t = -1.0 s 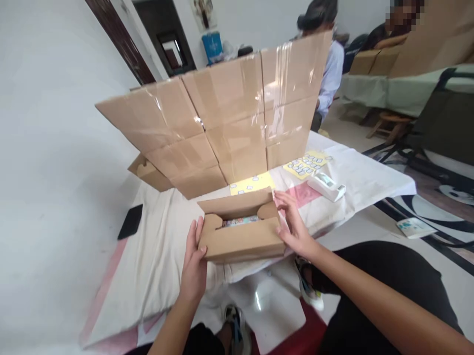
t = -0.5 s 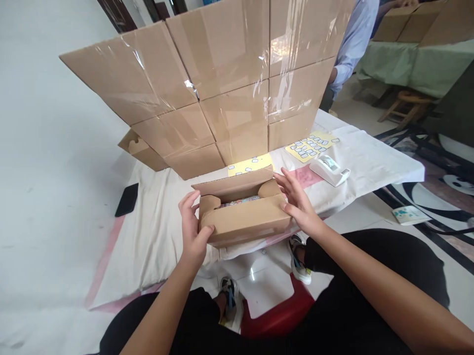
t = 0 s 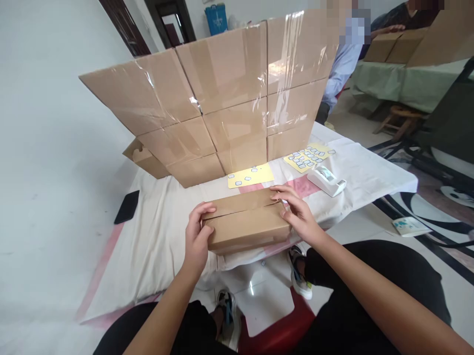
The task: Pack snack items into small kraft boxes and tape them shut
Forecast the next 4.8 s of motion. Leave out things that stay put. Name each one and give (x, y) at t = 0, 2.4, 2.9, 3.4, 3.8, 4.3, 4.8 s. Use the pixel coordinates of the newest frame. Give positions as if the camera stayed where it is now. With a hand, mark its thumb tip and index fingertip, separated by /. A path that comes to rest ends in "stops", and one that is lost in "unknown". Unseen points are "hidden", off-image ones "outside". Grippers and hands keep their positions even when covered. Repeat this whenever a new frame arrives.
small kraft box: (246, 221) (232, 212) (226, 216) (228, 208) (223, 209) (215, 209) (215, 209)
right hand: (278, 210)/(271, 198) (260, 192)/(251, 193) (261, 193)/(253, 195) (260, 197)/(252, 195) (274, 172)/(265, 174) (354, 161)/(343, 166) (340, 167)/(338, 166)

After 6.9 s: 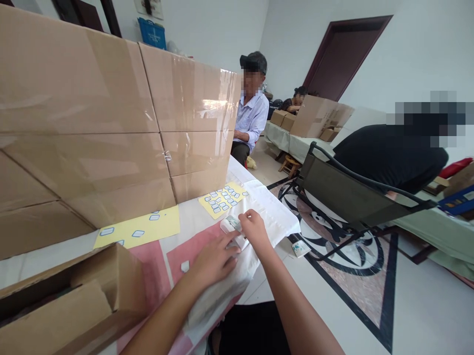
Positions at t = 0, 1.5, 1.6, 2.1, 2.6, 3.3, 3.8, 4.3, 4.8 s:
right hand: (241, 218)/(243, 221) (240, 227)/(251, 227) (240, 227)/(251, 228) (241, 228)/(253, 230) (243, 229)/(255, 231) (245, 231)/(254, 230) (246, 234)/(254, 232) (247, 236)/(257, 235) (252, 240)/(261, 240)

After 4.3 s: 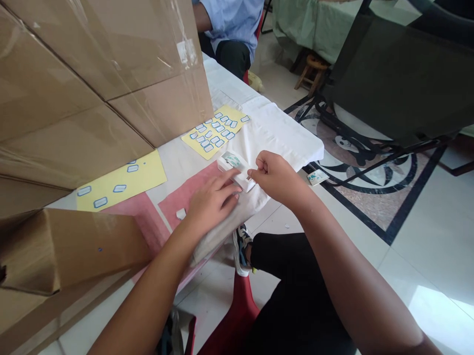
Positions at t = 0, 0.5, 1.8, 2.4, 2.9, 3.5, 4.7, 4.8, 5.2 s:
right hand: (251, 173)/(263, 170) (257, 178)/(270, 176) (269, 191)/(258, 185) (273, 192)/(263, 185) (270, 194)/(261, 192) (262, 189)/(266, 194) (253, 185)/(254, 189) stops

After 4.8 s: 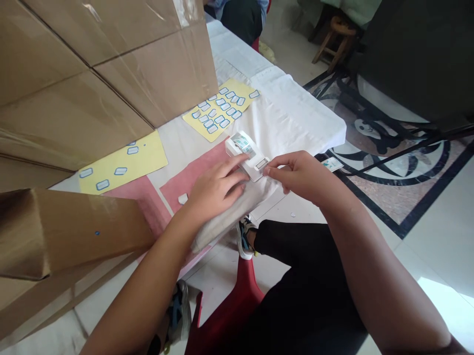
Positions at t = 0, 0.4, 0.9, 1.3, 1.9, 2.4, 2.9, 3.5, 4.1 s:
right hand: (263, 170)/(264, 177) (262, 169)/(267, 177) (260, 169)/(266, 178) (261, 168)/(266, 179) (264, 173)/(267, 181) (266, 172)/(267, 180) (268, 179)/(269, 189) unknown

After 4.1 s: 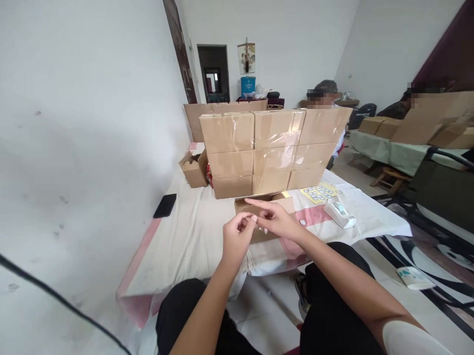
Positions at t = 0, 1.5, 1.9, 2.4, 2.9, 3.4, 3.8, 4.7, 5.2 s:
strip of clear tape: (253, 218) (258, 216) (260, 222) (261, 228) (262, 215) (278, 202) (278, 200) (275, 204) (275, 203)
left hand: (256, 216)/(254, 216) (252, 217)/(252, 221) (250, 219)/(252, 220) (254, 225)/(251, 219) (260, 211)/(240, 188) (254, 212)/(255, 200) (257, 215)/(259, 212) stops
right hand: (254, 218)/(244, 201) (262, 217)/(257, 197) (262, 220)/(256, 210) (262, 229)/(265, 233) (265, 217)/(267, 217) (278, 203)/(281, 205) (278, 198)/(280, 202) (276, 205)/(276, 205) (272, 204)/(280, 208)

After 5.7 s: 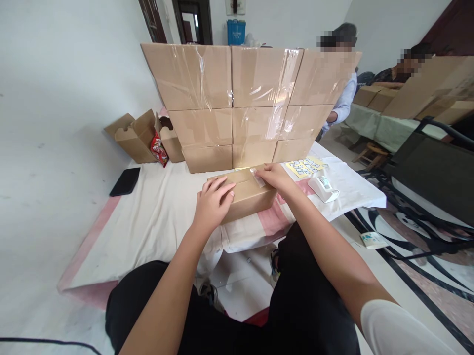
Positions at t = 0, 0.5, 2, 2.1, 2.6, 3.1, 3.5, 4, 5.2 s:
strip of clear tape: (258, 177) (257, 178) (258, 168) (258, 168) (256, 174) (253, 177) (253, 179) (254, 180) (255, 183)
right hand: (253, 173)/(263, 178) (254, 175)/(264, 178) (257, 168)/(260, 169) (259, 171)/(261, 170) (259, 174)/(256, 154) (257, 178)/(247, 171) (257, 180)/(248, 177) (258, 182)/(249, 179) (260, 191)/(252, 178)

